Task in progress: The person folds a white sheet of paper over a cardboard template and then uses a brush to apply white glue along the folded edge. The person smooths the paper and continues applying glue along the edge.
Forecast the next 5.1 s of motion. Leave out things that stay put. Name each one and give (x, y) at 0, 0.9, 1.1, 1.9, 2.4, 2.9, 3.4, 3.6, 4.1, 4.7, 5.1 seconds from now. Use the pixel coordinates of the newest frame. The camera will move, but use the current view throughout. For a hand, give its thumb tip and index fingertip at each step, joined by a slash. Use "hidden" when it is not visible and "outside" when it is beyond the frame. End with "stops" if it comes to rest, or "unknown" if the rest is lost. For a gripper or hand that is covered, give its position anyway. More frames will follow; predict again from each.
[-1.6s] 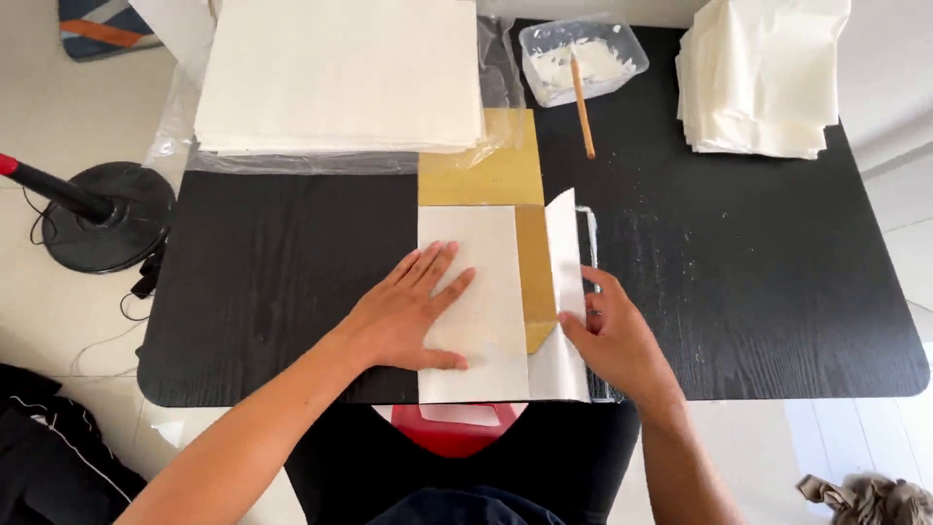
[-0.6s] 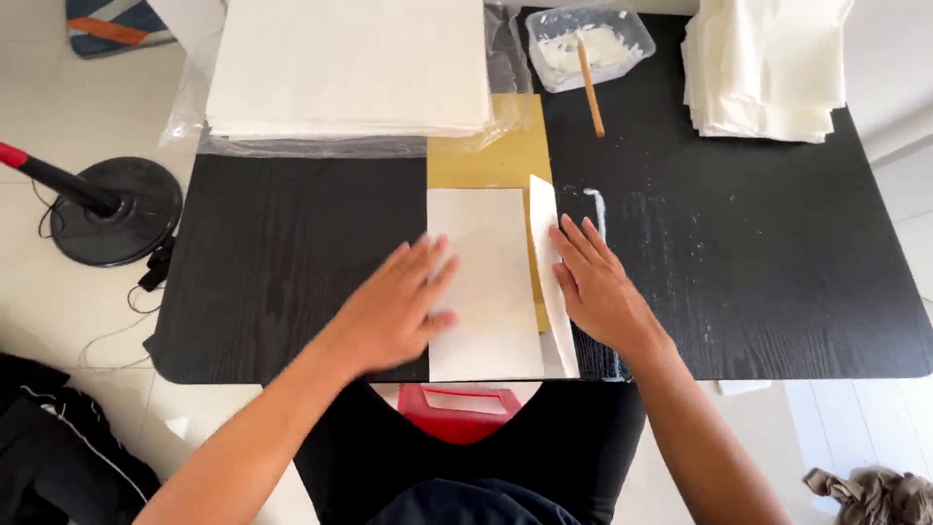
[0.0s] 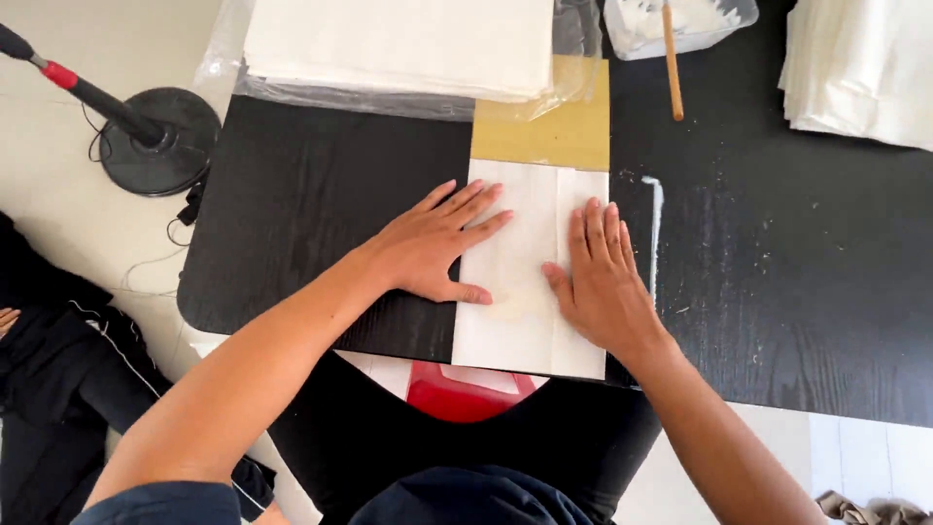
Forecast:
folded white paper sheet: (534, 268) (534, 265) (536, 267) (529, 265) (528, 272) (526, 275) (531, 270) (529, 271) (528, 272) (534, 274) (515, 279)
left hand: (496, 309)/(510, 216) (495, 309)/(510, 216) (494, 310)/(510, 216) (569, 276)/(588, 224) (573, 274)/(581, 191) (542, 266)/(533, 200) (541, 285)/(536, 207) (553, 278)/(536, 208) (523, 265)/(519, 191) (524, 284)/(516, 207) (507, 291)/(508, 209)
right hand: (544, 264)/(576, 215) (543, 267)/(574, 215) (573, 250)/(577, 215) (521, 294)/(564, 234) (526, 404)/(571, 331) (596, 341)/(598, 291) (569, 259)/(592, 208) (565, 256)/(590, 207) (588, 245)/(613, 208) (597, 275)/(603, 274) (598, 286)/(578, 297)

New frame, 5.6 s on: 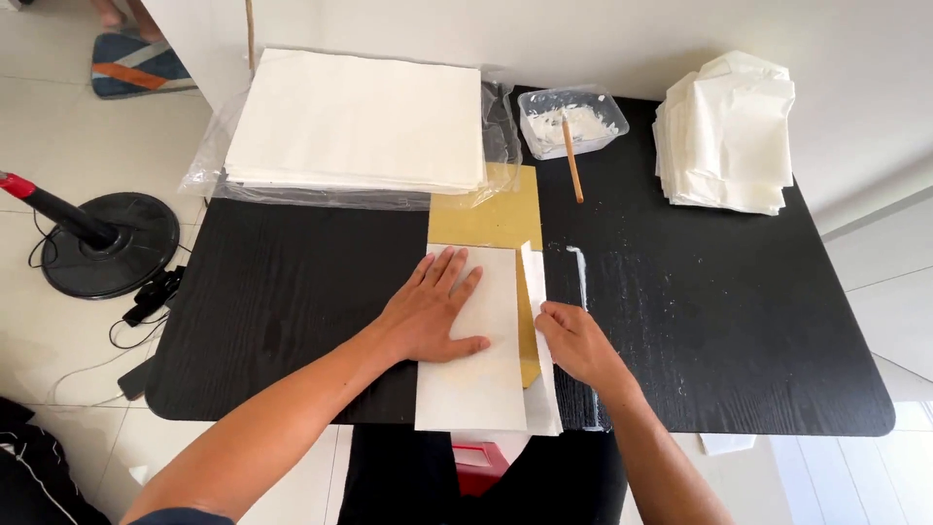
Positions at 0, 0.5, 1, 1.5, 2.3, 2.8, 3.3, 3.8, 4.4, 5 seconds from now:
folded white paper sheet: (485, 337) (484, 340) (483, 341) (483, 337) (485, 337) (477, 336) (487, 334) (497, 338) (499, 333) (500, 310)
left hand: (490, 344)/(478, 276) (502, 309)/(479, 277) (524, 322)/(518, 279) (515, 335)/(516, 267) (519, 340)/(512, 269) (507, 333)/(507, 262) (503, 308)/(502, 249) (534, 309)/(535, 265) (564, 322)/(565, 296) (563, 312)/(570, 290)
right hand: (544, 321)/(542, 341) (519, 320)/(518, 339) (536, 341)/(529, 323) (545, 392)/(535, 357) (535, 317)/(537, 278) (521, 436)/(546, 363) (569, 414)/(596, 371) (580, 404)/(595, 373) (663, 195)/(667, 146) (557, 184)/(557, 138)

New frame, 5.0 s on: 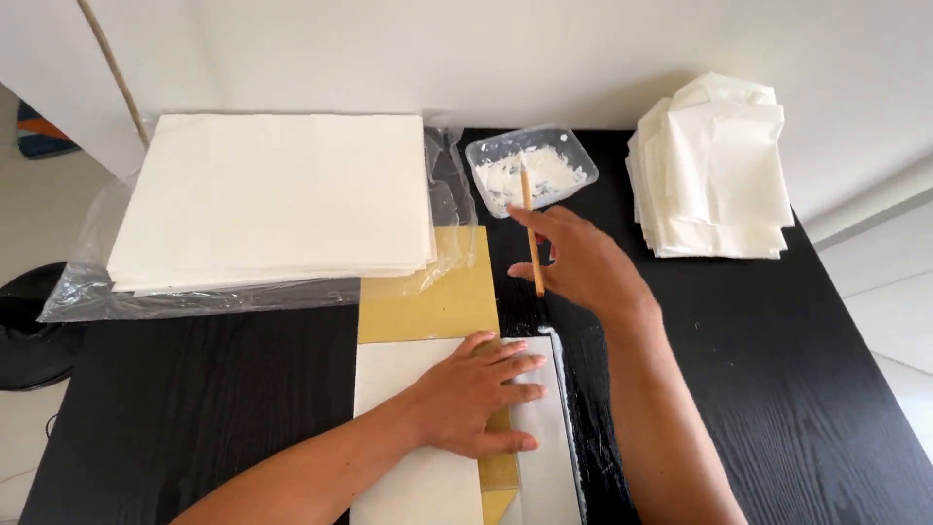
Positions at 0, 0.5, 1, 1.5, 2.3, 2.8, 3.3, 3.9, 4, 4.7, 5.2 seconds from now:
folded white paper sheet: (459, 437) (458, 421) (461, 422) (460, 424) (461, 415) (451, 465) (456, 464) (457, 449) stops
wooden glue brush: (531, 229) (582, 188) (577, 192) (590, 185) (631, 172) (820, 266) (691, 318) (651, 284) (659, 296) (680, 358) (700, 370)
left hand: (535, 444)/(544, 394) (536, 444)/(546, 394) (535, 448)/(547, 395) (534, 451)/(547, 396) (531, 449)/(545, 393) (524, 446)/(540, 381) (527, 443)/(534, 384) (528, 436)/(536, 371) (527, 437)/(537, 371) (520, 438)/(522, 374) (522, 438)/(523, 375)
right hand: (515, 272)/(510, 212) (579, 195)/(569, 186) (578, 196)/(568, 189) (587, 189)/(576, 184) (647, 167)/(627, 168) (825, 263)/(808, 262) (666, 324)/(655, 326) (620, 289)/(614, 297) (630, 299)/(624, 306) (645, 352)/(640, 353) (654, 367)/(661, 355)

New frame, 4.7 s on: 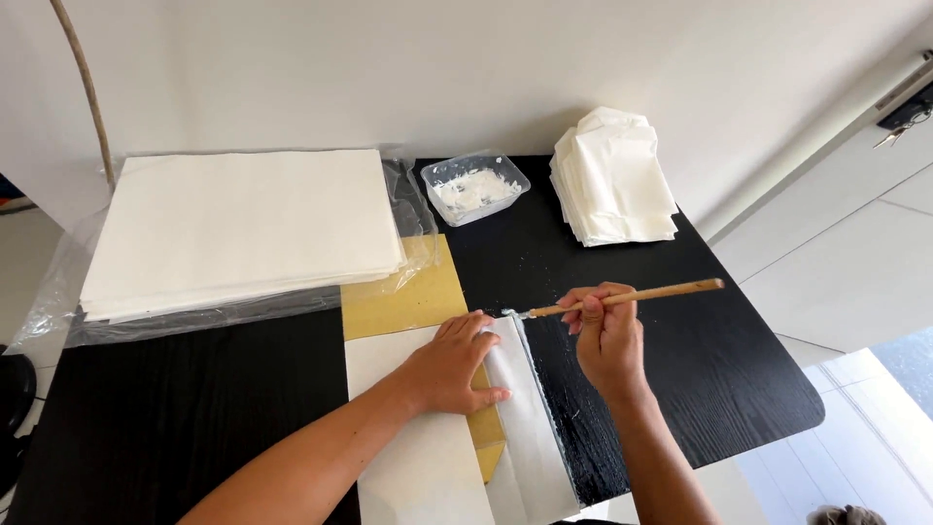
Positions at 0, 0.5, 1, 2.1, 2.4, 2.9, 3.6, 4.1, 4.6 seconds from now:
folded white paper sheet: (449, 429) (447, 425) (448, 423) (449, 419) (450, 419) (447, 420) (445, 414) (447, 385) (446, 381)
wooden glue brush: (617, 299) (632, 302) (618, 313) (643, 325) (634, 328) (639, 357) (646, 296) (516, 148) (508, 154)
right hand: (591, 294)/(588, 298) (599, 303)/(603, 294) (574, 311)/(576, 313) (585, 323)/(586, 320) (585, 335)/(585, 336) (588, 356)/(587, 352) (594, 304)/(594, 309) (495, 155)/(491, 158) (490, 158)/(487, 162)

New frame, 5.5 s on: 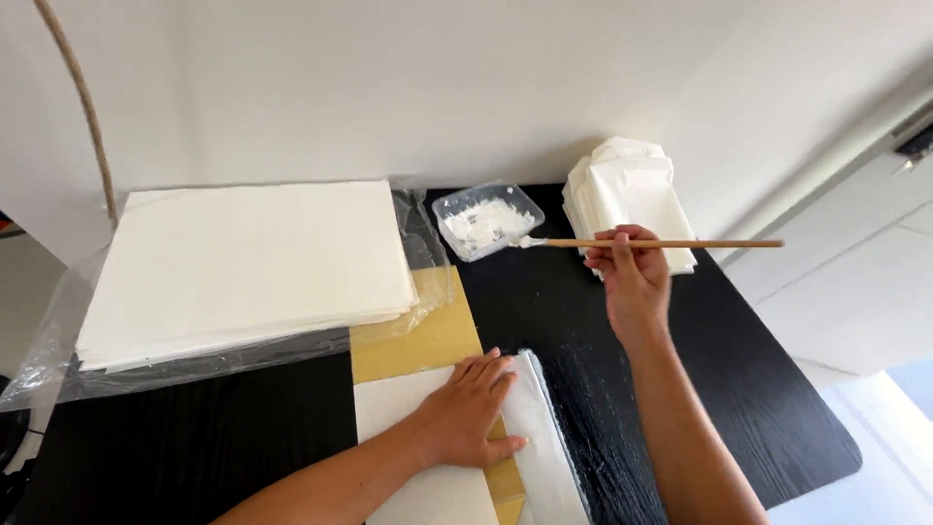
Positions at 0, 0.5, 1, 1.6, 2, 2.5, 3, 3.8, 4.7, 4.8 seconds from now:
folded white paper sheet: (459, 455) (467, 476) stops
wooden glue brush: (649, 244) (705, 362) (630, 341) (613, 315) (622, 318) (657, 377) (650, 391) (712, 420) (666, 426) (678, 438)
left hand: (527, 442)/(517, 378) (519, 439)/(518, 394) (518, 442)/(517, 394) (519, 443)/(509, 394) (518, 444)/(507, 395) (519, 442)/(506, 396) (520, 444)/(506, 397) (522, 443)/(508, 394) (521, 442)/(509, 391) (522, 442)/(511, 387)
right hand: (623, 236)/(615, 235) (645, 382)/(638, 387) (588, 368)/(588, 371) (571, 336)/(572, 338) (579, 329)/(574, 333) (607, 362)/(593, 370) (605, 373)/(588, 393) (648, 410)/(630, 433) (613, 410)/(606, 433) (620, 423)/(615, 448)

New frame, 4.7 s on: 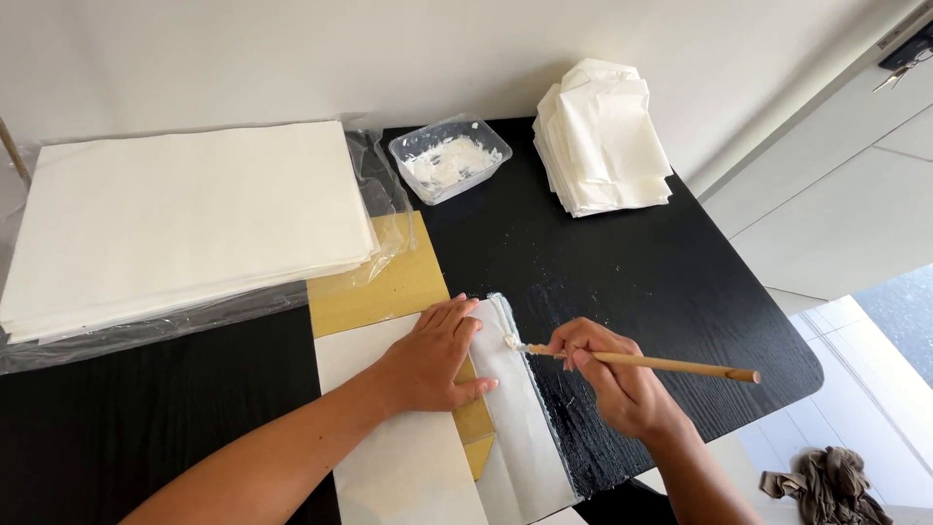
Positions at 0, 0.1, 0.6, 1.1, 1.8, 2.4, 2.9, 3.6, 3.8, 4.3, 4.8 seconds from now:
wooden glue brush: (633, 360) (643, 371) (698, 395) (683, 408) (621, 368) (632, 372) (660, 390) (675, 408) (692, 426) (709, 472) (758, 469)
left hand: (492, 386)/(479, 337) (493, 386)/(481, 334) (492, 386)/(481, 331) (492, 386)/(481, 330) (495, 385)/(480, 323) stops
right hand: (579, 348)/(573, 371) (586, 360)/(582, 386) (608, 375)/(588, 374) (599, 406)/(594, 417) (550, 345)/(549, 338) (559, 354)/(555, 354) (582, 406)/(577, 403) (593, 419)/(587, 417) (609, 438)/(607, 439) (618, 445)/(600, 442) (644, 442)/(619, 431)

